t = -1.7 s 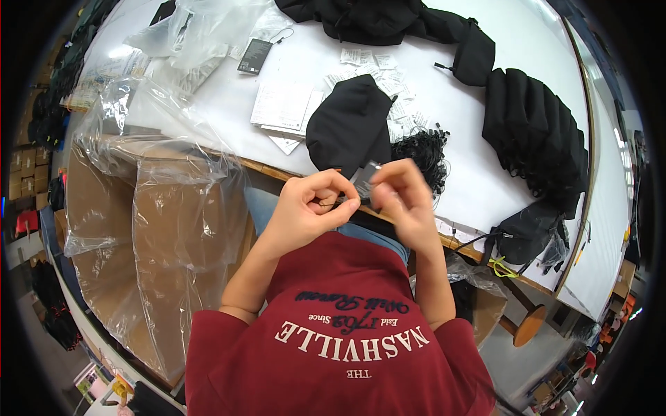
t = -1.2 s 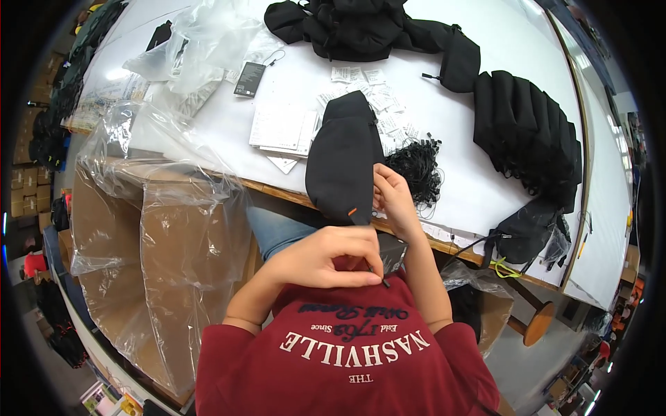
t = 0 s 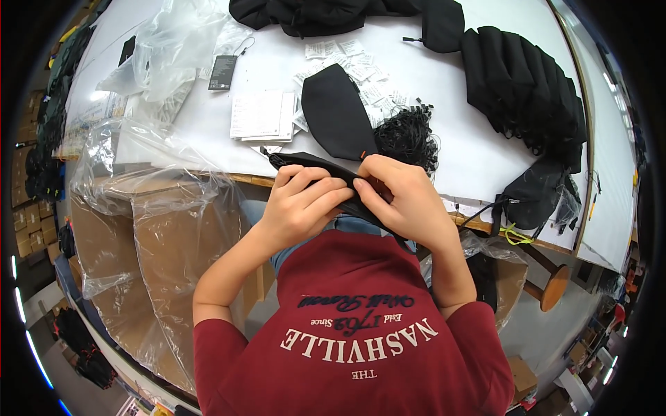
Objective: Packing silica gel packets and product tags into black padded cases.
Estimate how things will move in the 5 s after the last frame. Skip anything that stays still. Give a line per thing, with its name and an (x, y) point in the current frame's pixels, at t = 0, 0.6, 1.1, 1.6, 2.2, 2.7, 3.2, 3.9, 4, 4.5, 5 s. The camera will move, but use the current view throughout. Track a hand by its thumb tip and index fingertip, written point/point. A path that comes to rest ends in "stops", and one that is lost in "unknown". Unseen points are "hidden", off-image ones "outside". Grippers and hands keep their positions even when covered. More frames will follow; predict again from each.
black padded case: (338, 182) (336, 213) (323, 234) (326, 251) (336, 255) (361, 236) (351, 230) (382, 174) (370, 160) (321, 157) (334, 153)
black and white product tag: hidden (373, 232) (403, 193) (434, 149) (415, 139) (355, 226) hidden hidden hidden hidden hidden
left hand: (335, 203)/(346, 192) (316, 239)/(316, 227) (320, 245)/(316, 238) (316, 261)/(316, 253) (326, 269)/(320, 259) (346, 254)/(347, 242) (372, 115)/(364, 110) (370, 159)/(369, 140) (345, 163)/(330, 123) (323, 182)/(328, 163) (324, 163)/(332, 144)
right hand: (361, 184)/(371, 182) (361, 189)/(352, 175) (385, 215)/(385, 210) (466, 159)/(428, 131) (428, 123)/(412, 117) (367, 235)/(382, 235) (377, 255)/(381, 243) (414, 200)/(411, 186) (412, 203)/(408, 187) (369, 205)/(354, 179) (402, 188)/(391, 175)

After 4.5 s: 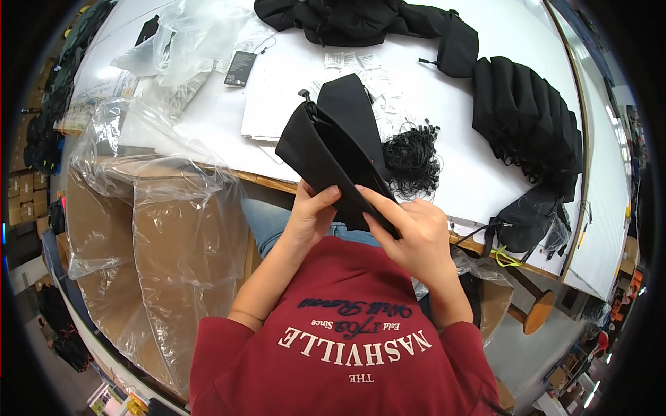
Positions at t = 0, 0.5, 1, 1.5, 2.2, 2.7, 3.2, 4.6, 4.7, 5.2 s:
black padded case: (333, 164) (344, 162) (372, 189) (367, 209) (319, 172) (320, 168) (317, 166) (354, 204) (358, 202) (341, 240)
left hand: (332, 189)/(337, 171) (334, 170)/(342, 153) (372, 201)/(377, 178) (361, 205)/(374, 181) (305, 144)/(322, 144) (307, 137)/(323, 136) (305, 134)/(320, 133) (302, 188)/(303, 181) (301, 196)/(303, 189) (306, 227)/(306, 218)
right hand: (374, 216)/(363, 190) (407, 203)/(398, 189) (420, 146)/(426, 130) (411, 172)/(415, 163) (351, 233)/(345, 225) (350, 226)/(347, 220) (352, 229)/(347, 222) (415, 203)/(419, 195) (413, 210)/(417, 201) (389, 255)/(384, 237)

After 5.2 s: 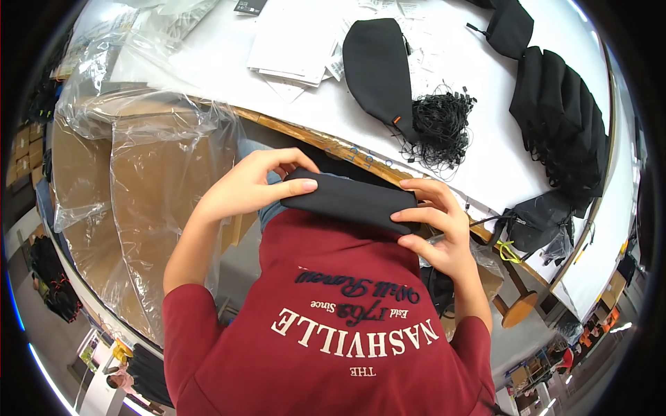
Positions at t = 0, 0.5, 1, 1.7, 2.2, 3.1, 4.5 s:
black padded case: (351, 203) (370, 215) (503, 167) (499, 175) stops
black and white product tag: hidden hidden hidden hidden hidden (372, 123) (387, 218)
black tag string: hidden hidden hidden hidden (483, 164) hidden (407, 193)
left hand: (313, 182)/(313, 171) (318, 192)/(310, 187) (358, 139)/(363, 126) (299, 62)/(253, 40) (269, 55)/(253, 45) (384, 140)/(386, 113) (394, 186)/(395, 186)
right hand: (402, 230)/(401, 209) (410, 219)/(421, 212) (486, 193)/(495, 195) (396, 137)/(399, 132) (499, 133)/(508, 131) (518, 156)/(545, 133) (412, 195)/(409, 198)

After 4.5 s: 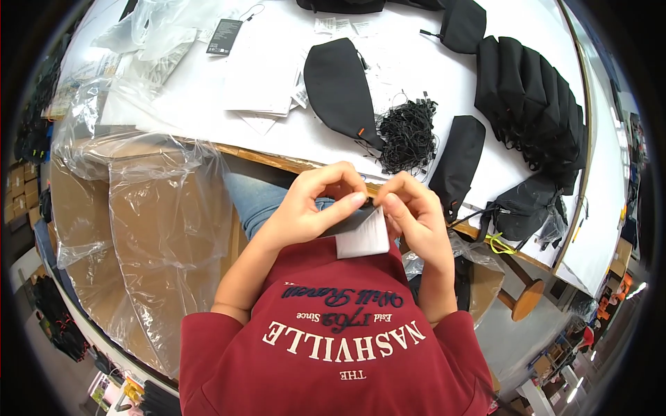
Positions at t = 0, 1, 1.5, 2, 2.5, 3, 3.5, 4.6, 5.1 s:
black padded case: (339, 89) (333, 106) (329, 117) (334, 114) (339, 112) (346, 143) (376, 172) (354, 192) (361, 172)
black and white product tag: (359, 228) (353, 204) (349, 190) (360, 173) (370, 156) (365, 247) (341, 250) (344, 283) (364, 222)
black tag string: (375, 202) (367, 186) (362, 177) (358, 190) (355, 202) hidden hidden hidden hidden
left hand: (361, 196)/(362, 196) (324, 179)/(325, 171) (318, 194)/(316, 187) (347, 202)/(345, 203) (358, 208)/(348, 194) (352, 274)/(351, 265) (319, 181)/(299, 134) (317, 113)/(333, 118) (336, 193)/(347, 187)
right hand: (379, 203)/(378, 206) (349, 180)/(348, 174) (402, 178)/(402, 168) (366, 199)/(380, 177) (362, 207)/(378, 192) (384, 158)/(375, 167) (395, 179)/(387, 161) (384, 209)/(370, 194) (396, 179)/(389, 167)

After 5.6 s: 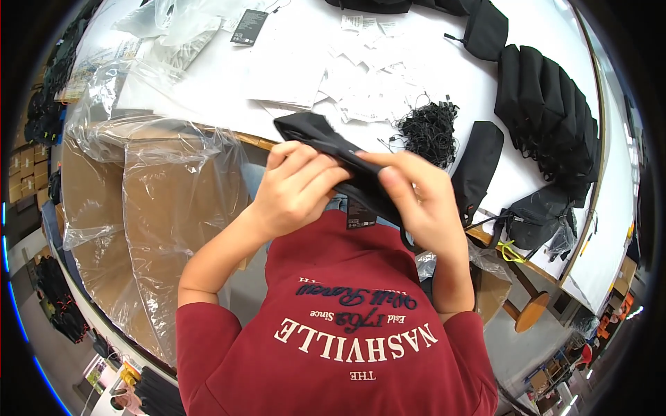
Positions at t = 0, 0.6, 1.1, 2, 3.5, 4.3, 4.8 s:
black padded case: (349, 166) (315, 187) (312, 191) (341, 206) (368, 190) (338, 140) (356, 182)
black and white product tag: (360, 213) (376, 218) (453, 166) (343, 201) hidden hidden hidden
left hand: (328, 185)/(340, 172) (300, 185)/(288, 176) (297, 197)/(286, 190) (341, 240)/(336, 225) (351, 185)/(352, 172) (335, 142)/(335, 124) (362, 185)/(362, 152)
right hand: (394, 174)/(379, 154) (353, 210)/(358, 208) (495, 181)/(434, 168) (360, 210)/(373, 212) (370, 216)/(380, 210) (411, 186)/(402, 205) (408, 142)/(417, 130)

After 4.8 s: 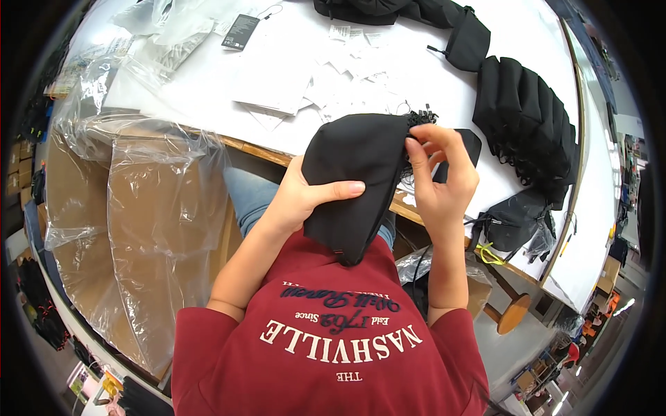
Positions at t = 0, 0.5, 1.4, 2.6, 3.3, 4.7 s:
black padded case: (356, 182) (332, 144) (359, 169) (346, 218) (445, 138) (452, 156)
left hand: (362, 186)/(362, 152) (334, 126)/(342, 116) (312, 157)/(293, 110) (303, 199)/(295, 199) (258, 154)/(258, 134) (288, 91)/(236, 59)
right hand: (408, 143)/(417, 131) (368, 203)/(369, 194) (404, 190)/(423, 141) (405, 219)/(414, 214) (447, 170)/(454, 176) (448, 120)/(450, 115)

